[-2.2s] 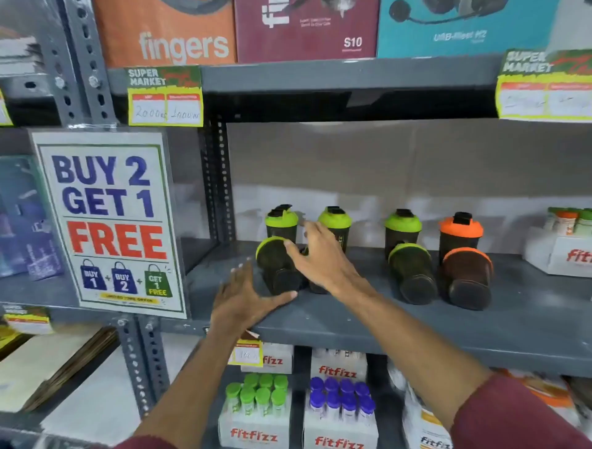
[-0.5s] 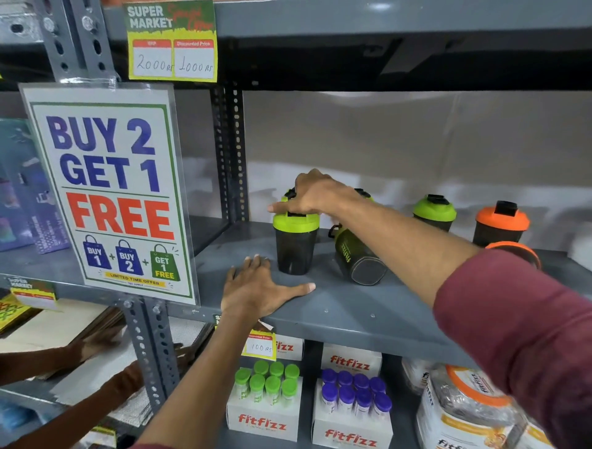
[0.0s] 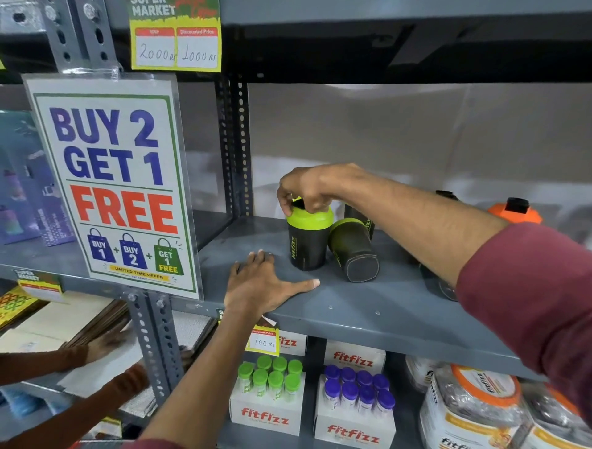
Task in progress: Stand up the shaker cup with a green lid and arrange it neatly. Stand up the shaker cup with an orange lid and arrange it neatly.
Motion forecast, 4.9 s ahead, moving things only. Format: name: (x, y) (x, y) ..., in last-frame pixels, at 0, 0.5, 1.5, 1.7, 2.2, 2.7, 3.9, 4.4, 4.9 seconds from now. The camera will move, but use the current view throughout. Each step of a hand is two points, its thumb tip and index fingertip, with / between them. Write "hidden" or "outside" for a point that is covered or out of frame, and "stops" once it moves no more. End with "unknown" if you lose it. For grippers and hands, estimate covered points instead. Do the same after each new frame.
black shaker cup with green lid: (353, 250) (353, 250) (382, 240) (378, 241) (369, 238) stops
black shaker cup with green lid: (437, 278) (437, 278) (437, 278) (437, 278) (437, 278) (455, 269) (454, 252) stops
left hand: (317, 280)/(271, 254) (317, 279)/(270, 253) (372, 299)/(333, 273) (375, 298)/(333, 269) (373, 297)/(332, 272) (406, 308)/(370, 284) (431, 307)/(397, 283) stops
right hand: (318, 200)/(295, 210) (328, 202)/(298, 215) (361, 246)/(391, 217) (362, 252)/(392, 220) (370, 252)/(388, 217) (443, 221)/(463, 208) (437, 214)/(470, 214) (484, 227)/(436, 217) (480, 231)/(424, 225)

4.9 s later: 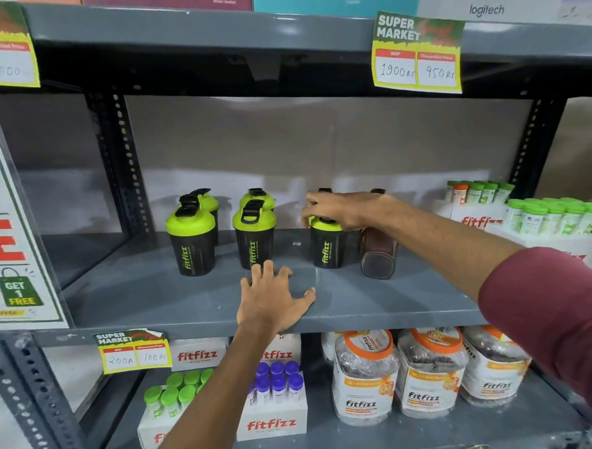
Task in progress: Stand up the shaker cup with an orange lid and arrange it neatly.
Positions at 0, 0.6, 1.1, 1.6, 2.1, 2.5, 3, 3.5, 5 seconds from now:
dark shaker cup with orange lid: (378, 252) (381, 251) (400, 235) (397, 235) (393, 233) (396, 233) (393, 231) (392, 232) (377, 233)
left hand: (310, 288)/(289, 273) (359, 295)/(340, 276) (377, 291)/(354, 275) (378, 291)/(354, 275) (376, 290)/(354, 273) (357, 261)/(309, 247) (348, 252)/(310, 245) (354, 256)/(312, 247) (211, 257)/(177, 254)
right hand: (342, 218)/(299, 219) (361, 236)/(395, 219) (393, 254)/(418, 202) (391, 236)/(423, 206) (393, 203)/(388, 195) (394, 214)/(425, 214) (376, 246)/(405, 239) (374, 255)/(413, 243) (233, 255)/(277, 243)

